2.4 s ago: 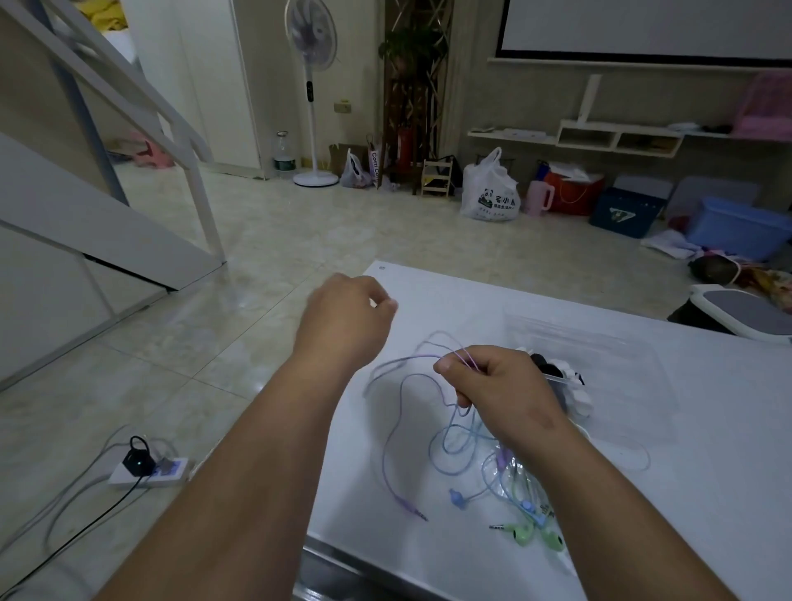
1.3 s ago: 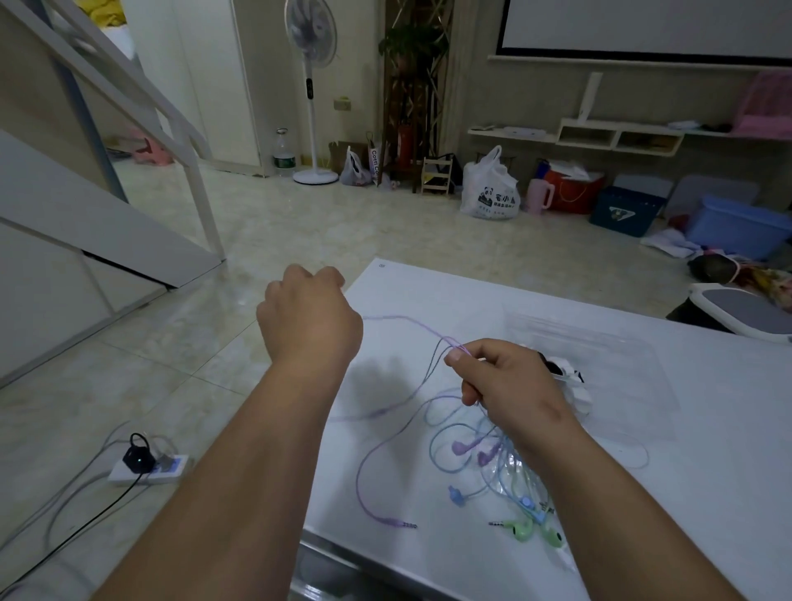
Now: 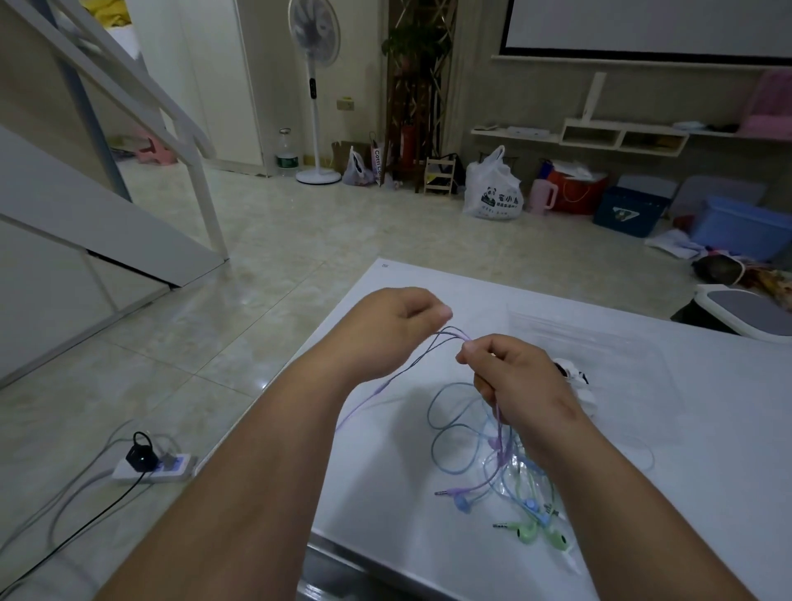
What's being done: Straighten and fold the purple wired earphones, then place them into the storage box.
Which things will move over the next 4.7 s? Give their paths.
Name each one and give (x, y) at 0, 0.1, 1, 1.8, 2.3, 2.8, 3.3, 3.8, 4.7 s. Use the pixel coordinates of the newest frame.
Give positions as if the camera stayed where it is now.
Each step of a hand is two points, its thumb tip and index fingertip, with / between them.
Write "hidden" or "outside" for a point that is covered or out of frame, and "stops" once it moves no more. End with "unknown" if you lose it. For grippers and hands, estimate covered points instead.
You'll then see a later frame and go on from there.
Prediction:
purple wired earphones: (439, 340) (444, 337) (438, 343) (457, 329) (467, 303) (456, 287) (443, 341) (422, 355) (413, 331)
left hand: (439, 314)/(448, 322) (441, 325)/(438, 342) (410, 360)/(434, 293) (404, 345)/(406, 349) (402, 356)/(407, 365) (425, 339)/(425, 343) (437, 309)/(434, 320) (379, 260)/(387, 276) (348, 227)/(378, 237)
right hand: (467, 339)/(456, 360) (471, 336)/(460, 357) (466, 343)/(457, 365) (531, 313)/(506, 323) (535, 322)/(516, 328) (507, 346)/(488, 354) (431, 384)/(433, 358) (436, 424)/(428, 421) (435, 376)/(430, 401)

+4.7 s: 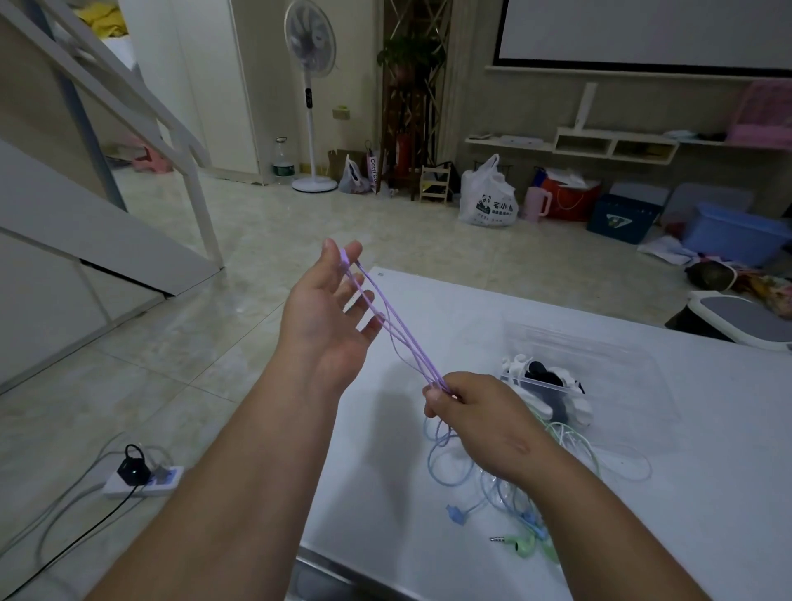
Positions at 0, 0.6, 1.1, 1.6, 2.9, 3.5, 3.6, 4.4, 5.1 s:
purple wired earphones: (408, 342) (409, 350) (399, 360) (397, 345) (438, 375) (453, 366) (453, 364) (457, 362) (463, 369)
left hand: (343, 239)/(373, 248) (351, 243)/(361, 255) (320, 257)/(347, 278) (307, 238)/(361, 249) (431, 296)/(396, 340) (441, 337)/(440, 345) (436, 330)/(442, 334) (427, 331)/(444, 344) (433, 341)/(451, 354)
right hand: (431, 387)/(426, 413) (433, 396)/(453, 415) (425, 396)/(436, 433) (429, 391)/(439, 422) (459, 326)/(453, 324) (482, 340)/(479, 338) (481, 339)/(479, 340) (505, 302)/(493, 365) (495, 358)/(479, 349)

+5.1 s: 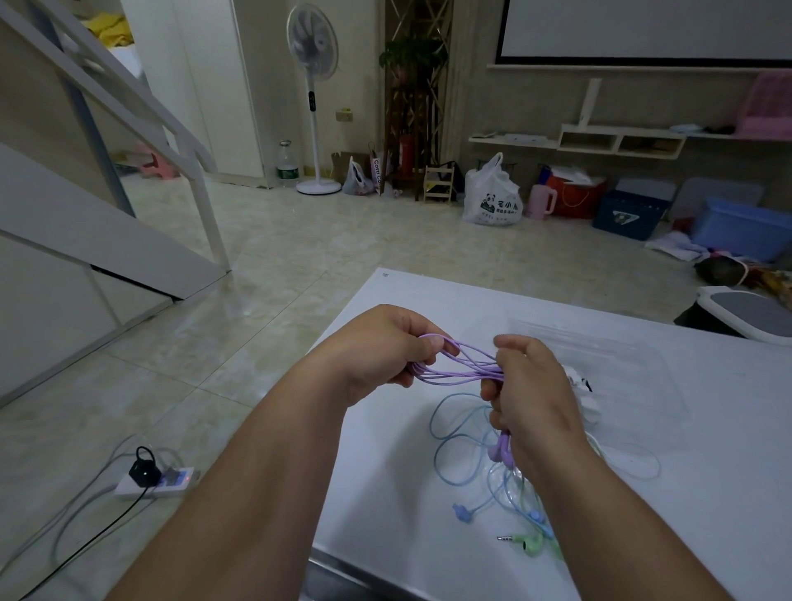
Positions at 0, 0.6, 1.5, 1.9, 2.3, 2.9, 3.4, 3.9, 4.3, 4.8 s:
purple wired earphones: (468, 368) (470, 352) (452, 359) (456, 358) (444, 360) (441, 363) (486, 340) (470, 354) (445, 362) (420, 443)
left hand: (438, 340)/(456, 353) (430, 343)/(447, 328) (411, 305)/(433, 309) (408, 313)/(432, 320) (409, 318)/(432, 325) (403, 313)/(414, 312) (403, 339)/(424, 327) (454, 348)/(488, 337) (433, 342)/(460, 339) (424, 399)/(435, 386)
right hand: (500, 356)/(483, 348) (503, 357)/(475, 350) (466, 347)/(451, 391) (478, 327)/(443, 371) (441, 369)/(438, 406) (455, 370)/(433, 395) (495, 352)/(477, 369) (471, 358)/(455, 380) (508, 375)/(488, 373) (573, 431)/(571, 456)

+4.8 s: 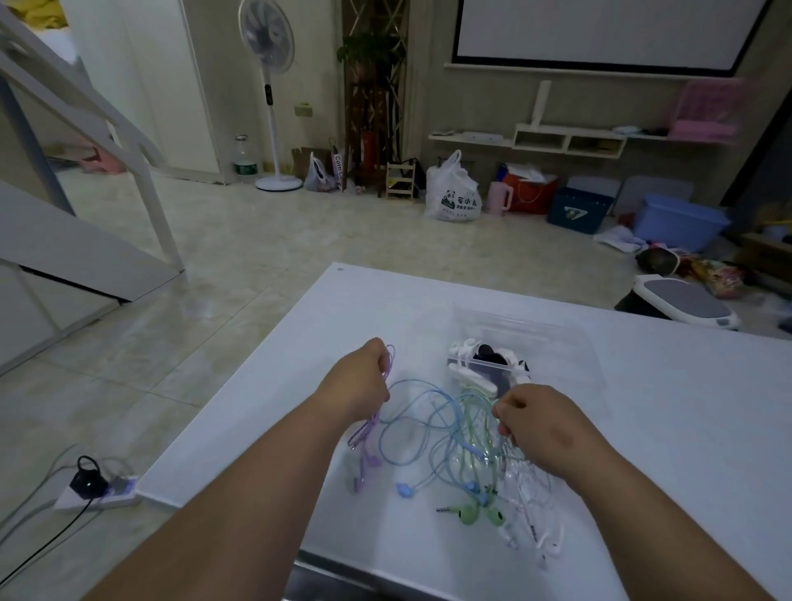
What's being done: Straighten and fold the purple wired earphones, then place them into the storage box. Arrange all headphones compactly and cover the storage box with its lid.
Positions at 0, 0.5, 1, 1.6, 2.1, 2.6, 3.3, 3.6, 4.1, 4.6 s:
purple wired earphones: (366, 427) (375, 434) (397, 426) (414, 443) (439, 481) (452, 477) (470, 458) (463, 453) (455, 431) (455, 429)
bunch of blue, green and white earphones: (473, 449) (473, 449) (483, 452) (489, 454) (492, 459) (496, 442) (488, 428) (484, 422) (479, 416) (478, 416)
left hand: (370, 386)/(381, 373) (384, 389)/(382, 370) (396, 403)/(396, 403) (411, 412)/(413, 417) (445, 426)/(451, 431) (456, 435)/(456, 441) (463, 448)/(467, 434) (465, 448)/(438, 419) (459, 447)/(438, 425) (452, 441)/(433, 426)
right hand: (505, 407)/(503, 429) (524, 437)/(557, 463) (518, 440)/(512, 439) (524, 447)/(518, 449) (511, 458)/(504, 453) (474, 460)/(490, 446) (442, 475)/(486, 437) (434, 468)/(486, 437) (447, 454)/(483, 433) (443, 461)/(481, 434)

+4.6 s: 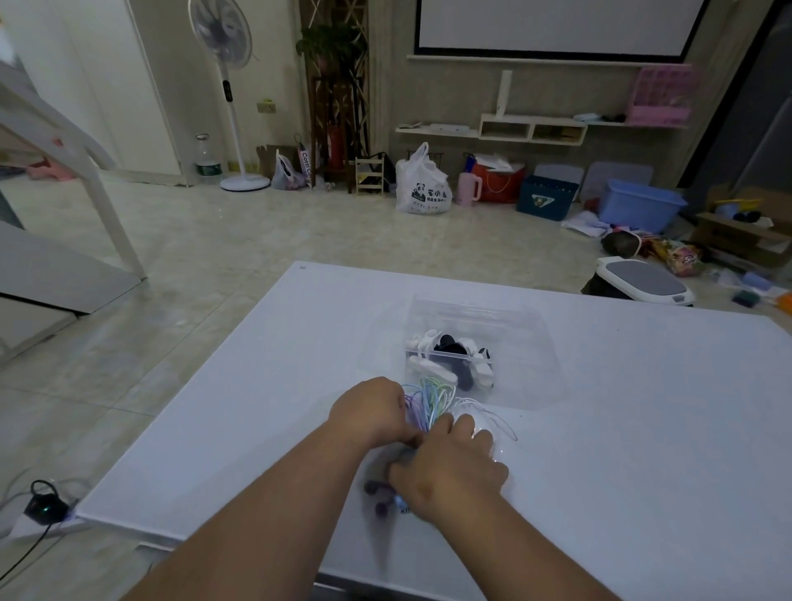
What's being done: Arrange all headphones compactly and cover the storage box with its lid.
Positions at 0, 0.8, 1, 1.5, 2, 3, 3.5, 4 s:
purple wired earphones: (416, 421) (443, 441) (453, 444) (455, 452) (461, 459) (470, 454) (479, 431) (486, 389)
bunch of blue, green and white earphones: (436, 406) (450, 412) (454, 413) (454, 435) (459, 446) (467, 443) (478, 422) (484, 382)
left hand: (413, 434)/(395, 420) (425, 443)/(416, 399) (436, 438)/(444, 373) (439, 441)/(467, 371) (453, 458)/(467, 384) (434, 431)/(438, 414) (442, 414)/(447, 397) (455, 378)/(454, 374)
right hand: (402, 454)/(442, 424) (485, 446)/(478, 431) (480, 447)/(474, 434) (471, 457)/(456, 436) (480, 458)/(444, 433) (489, 451)/(478, 429) (509, 436)/(498, 432) (524, 396)/(504, 402)

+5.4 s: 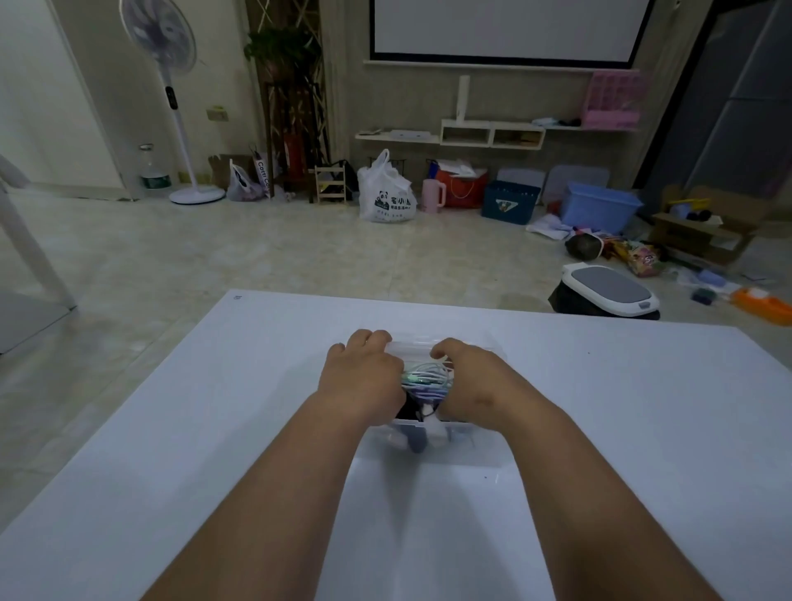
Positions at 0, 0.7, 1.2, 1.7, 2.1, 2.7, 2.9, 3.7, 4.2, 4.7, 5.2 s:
purple wired earphones: (426, 393) (419, 394) (406, 403) (403, 401) (405, 405) (386, 406) stops
bunch of blue, green and white earphones: (426, 380) (415, 382) (402, 398) (403, 391) (405, 397) (404, 400) (416, 412) stops
left hand: (399, 384)/(398, 363) (409, 389)/(421, 358) (391, 396)/(395, 396) (390, 400)/(393, 378) (395, 397)/(394, 390) (382, 383)/(387, 382) (386, 378)/(392, 374) (392, 332)/(397, 334) (374, 335)/(360, 318) (377, 371)/(349, 366) (365, 418)/(336, 414)
right hand: (441, 412)/(430, 352) (436, 395)/(407, 390) (420, 390)/(408, 384) (420, 390)/(411, 378) (424, 391)/(413, 380) (424, 376)/(415, 369) (426, 365)/(413, 361) (450, 338)/(437, 338) (483, 360)/(482, 347) (472, 362)/(476, 367) (391, 477)/(484, 397)

